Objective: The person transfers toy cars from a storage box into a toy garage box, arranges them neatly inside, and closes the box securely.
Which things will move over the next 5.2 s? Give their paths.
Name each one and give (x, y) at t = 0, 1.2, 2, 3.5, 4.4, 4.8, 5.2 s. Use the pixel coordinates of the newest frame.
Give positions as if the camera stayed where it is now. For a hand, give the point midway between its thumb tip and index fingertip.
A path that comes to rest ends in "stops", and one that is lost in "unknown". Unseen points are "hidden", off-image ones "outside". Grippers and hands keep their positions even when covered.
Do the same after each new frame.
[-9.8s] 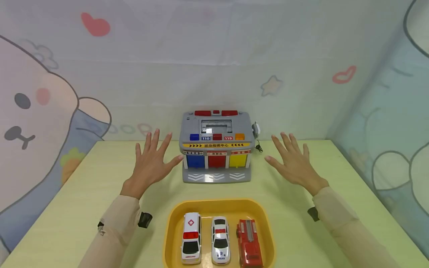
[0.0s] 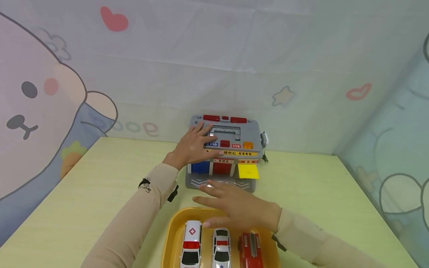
white toy ambulance: (192, 244) (192, 244) (192, 244) (189, 246) (198, 242) (211, 228) (224, 217)
right hand: (198, 207) (181, 247) (181, 255) (180, 260) (189, 254) (202, 238) (215, 226)

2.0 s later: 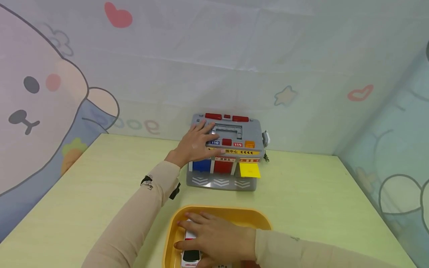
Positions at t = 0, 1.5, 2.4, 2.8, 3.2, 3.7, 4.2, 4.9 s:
white toy ambulance: (191, 244) (191, 244) (199, 239) (213, 226) (226, 214) (244, 208) (259, 203) (273, 195)
right hand: (183, 253) (181, 258) (190, 251) (204, 236) (217, 224) (235, 215) (247, 210) (261, 199)

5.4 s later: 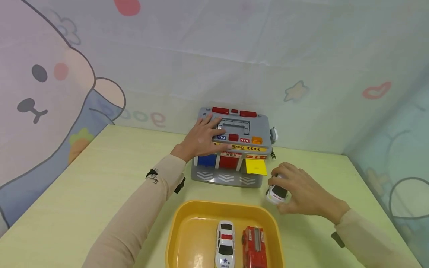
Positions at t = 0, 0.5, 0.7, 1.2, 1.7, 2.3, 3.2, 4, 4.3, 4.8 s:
white toy ambulance: (279, 188) (270, 190) (264, 190) (255, 190) (248, 188) (247, 184) (247, 178) (246, 176) stops
right hand: (268, 191) (257, 193) (251, 194) (243, 194) (237, 193) (238, 191) (242, 181) (245, 187) (245, 186) (246, 190)

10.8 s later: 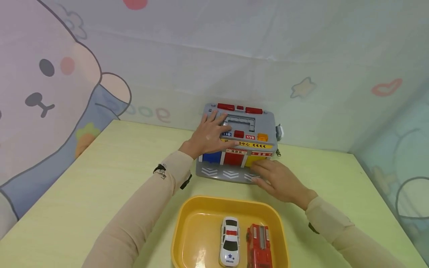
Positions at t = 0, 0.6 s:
right hand: (247, 171) (248, 159)

